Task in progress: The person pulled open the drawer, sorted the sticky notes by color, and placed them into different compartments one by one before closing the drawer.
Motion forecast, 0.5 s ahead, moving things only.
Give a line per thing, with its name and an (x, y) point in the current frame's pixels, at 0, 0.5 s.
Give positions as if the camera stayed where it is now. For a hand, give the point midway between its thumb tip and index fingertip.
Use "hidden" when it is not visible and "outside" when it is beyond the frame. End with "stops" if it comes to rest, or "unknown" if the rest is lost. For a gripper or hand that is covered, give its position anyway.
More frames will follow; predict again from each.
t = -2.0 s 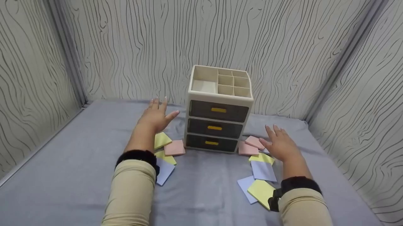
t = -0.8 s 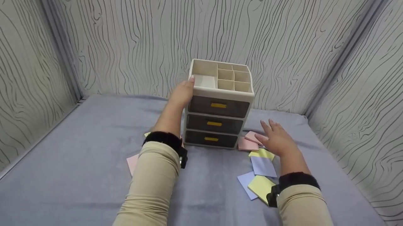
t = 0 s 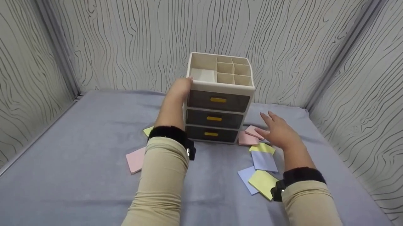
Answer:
right hand: (262, 127) (260, 116)

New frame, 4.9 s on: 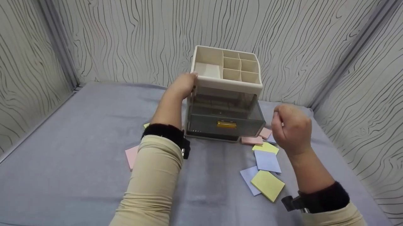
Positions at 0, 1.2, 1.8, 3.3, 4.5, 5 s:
blue sticky note pad: (268, 161) (266, 162) (269, 161) (274, 89) (238, 116) (237, 118)
right hand: (280, 121) (268, 165) (271, 161) (284, 90) (249, 116) (246, 117)

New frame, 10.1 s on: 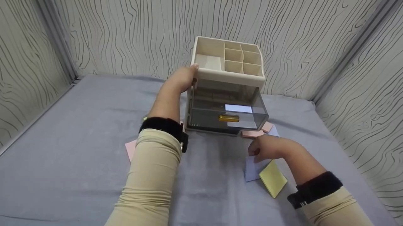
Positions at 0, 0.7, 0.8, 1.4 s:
blue sticky note pad: (256, 168) (266, 152) (271, 144) (289, 82)
right hand: (259, 164) (271, 148) (277, 141) (302, 82)

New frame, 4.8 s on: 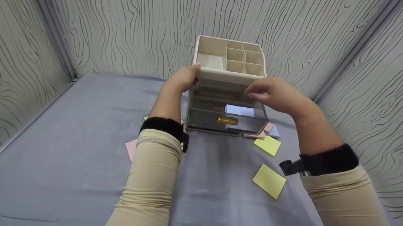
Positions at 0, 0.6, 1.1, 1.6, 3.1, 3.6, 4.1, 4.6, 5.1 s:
blue sticky note pad: (275, 132) (275, 132) (275, 132) (275, 132) hidden hidden hidden (269, 121) (276, 112)
right hand: (253, 102) (290, 103) (287, 130) (280, 138) (278, 142) (277, 137) (277, 134) (281, 131) (293, 117)

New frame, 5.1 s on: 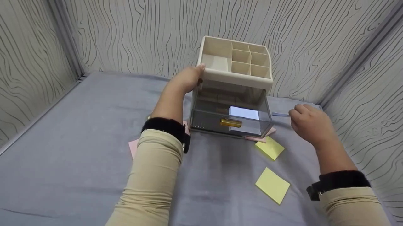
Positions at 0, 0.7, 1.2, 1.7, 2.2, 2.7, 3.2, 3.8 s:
blue sticky note pad: (281, 115) (300, 91) (271, 85) (225, 101) (211, 110) stops
right hand: (299, 121) (320, 101) (294, 95) (243, 105) (226, 117) (225, 123) (221, 118) unknown

